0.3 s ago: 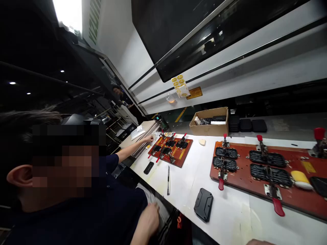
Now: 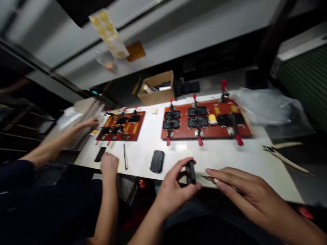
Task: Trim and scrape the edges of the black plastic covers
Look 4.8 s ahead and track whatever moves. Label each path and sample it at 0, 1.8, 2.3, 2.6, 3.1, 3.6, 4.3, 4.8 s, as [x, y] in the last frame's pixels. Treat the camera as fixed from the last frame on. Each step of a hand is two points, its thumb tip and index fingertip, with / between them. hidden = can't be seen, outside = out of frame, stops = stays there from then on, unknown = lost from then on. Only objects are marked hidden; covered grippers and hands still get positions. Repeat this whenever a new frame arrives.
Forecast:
black plastic cover: [191, 173] hidden hidden hidden [235, 158] stops
black plastic cover: [157, 161] [157, 161] [157, 161] [162, 162] [162, 158] [198, 183] [201, 181] [202, 181]
cream-handled craft knife: [217, 182] hidden hidden hidden [243, 165] [225, 191] [221, 195] [220, 195]

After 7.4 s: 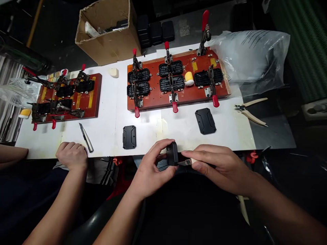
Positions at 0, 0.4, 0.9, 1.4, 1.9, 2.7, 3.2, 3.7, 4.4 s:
black plastic cover: [172, 154] [175, 155] [177, 156] [183, 162] [179, 129] [195, 124] stops
black plastic cover: [129, 137] [129, 137] [129, 137] [129, 137] [129, 137] [149, 142] [164, 147] [163, 151] [169, 155]
cream-handled craft knife: [193, 162] [190, 164] [194, 162] [203, 154] [214, 162] [200, 162] [198, 155] [181, 161] [184, 159]
left hand: [175, 165]/[175, 143] [178, 167]/[178, 144] [181, 168]/[181, 144] [187, 174]/[188, 150] [185, 132]/[172, 118] unknown
right hand: [195, 165]/[181, 153] [193, 167]/[180, 157] [196, 162]/[184, 153] [187, 167]/[197, 166] [200, 166]/[208, 171] [195, 170]/[190, 161] [198, 160]/[187, 149] [183, 164]/[170, 156] [188, 158]/[175, 150]

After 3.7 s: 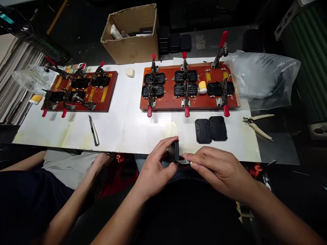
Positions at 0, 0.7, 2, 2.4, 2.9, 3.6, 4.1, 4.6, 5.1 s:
black plastic cover: [218, 129] [218, 129] [218, 129] [218, 129] [218, 129] [197, 130] [189, 137] stops
black plastic cover: [174, 151] [178, 156] [181, 153] [181, 153] [187, 164] [168, 135] [162, 135] [158, 134] [158, 134]
cream-handled craft knife: [192, 163] [194, 161] [205, 151] [198, 164] [208, 145] [219, 133] [227, 126] [229, 129] [229, 129]
small yellow and white tool: [202, 87] [202, 87] [202, 87] [202, 87] [202, 87] [202, 87] [202, 87] [204, 84] [196, 136]
left hand: [172, 163]/[178, 138] [177, 168]/[185, 143] [190, 163]/[187, 139] [188, 165]/[186, 142] [195, 176]/[196, 150] [166, 144]/[157, 132] [182, 147]/[178, 124] [187, 150]/[192, 127] [190, 150]/[190, 127]
right hand: [194, 165]/[183, 156] [199, 161]/[186, 151] [207, 155]/[195, 143] [201, 166]/[190, 156] [205, 146]/[198, 139] [197, 140]/[202, 125] [224, 130]/[224, 119] [202, 88]/[201, 82] [194, 140]/[193, 130]

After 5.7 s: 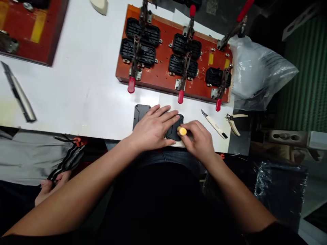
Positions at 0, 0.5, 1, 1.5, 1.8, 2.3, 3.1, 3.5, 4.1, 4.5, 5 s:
black plastic cover: [175, 128] [175, 128] [175, 128] [175, 128] [175, 128] [203, 136] [202, 133] stops
small yellow and white tool: [182, 131] [181, 133] [184, 126] [184, 137] [187, 145] [211, 140] [173, 118] [169, 128] [174, 143] [170, 133] [174, 131]
left hand: [176, 142]/[181, 118] [174, 143]/[180, 118] [173, 143]/[180, 118] [174, 142]/[180, 118] [174, 139]/[181, 117] [177, 152]/[188, 122] [164, 142]/[164, 114] [164, 141]/[164, 117] stops
right hand: [185, 139]/[182, 135] [180, 129]/[179, 125] [179, 123]/[186, 122] [182, 129]/[184, 127] [188, 141]/[190, 138] [209, 142]/[211, 133] [166, 122]/[170, 121] [165, 125]/[165, 123] [172, 138]/[164, 135] [171, 133]/[165, 130] [174, 131]/[169, 127]

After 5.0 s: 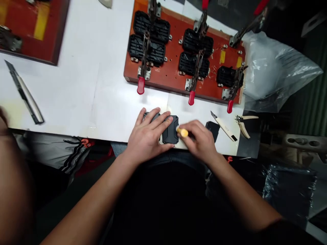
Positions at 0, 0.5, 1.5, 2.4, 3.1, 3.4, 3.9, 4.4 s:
black plastic cover: [150, 121] [150, 121] [162, 132] [160, 134] stops
small yellow and white tool: [183, 133] [201, 156] [184, 140] [167, 142] [163, 127] [167, 128] [167, 129] [168, 125]
left hand: [172, 144]/[174, 119] [169, 143]/[172, 119] [167, 149]/[163, 118] [158, 141]/[160, 115] [161, 148]/[161, 117] [162, 150]/[163, 120] [162, 145]/[163, 117] [163, 145]/[163, 117]
right hand: [184, 133]/[179, 130] [195, 159]/[198, 153] [182, 145]/[184, 138] [166, 136]/[163, 135] [159, 126]/[166, 125] [163, 129]/[169, 130] [165, 122]/[169, 123] [171, 130]/[167, 127]

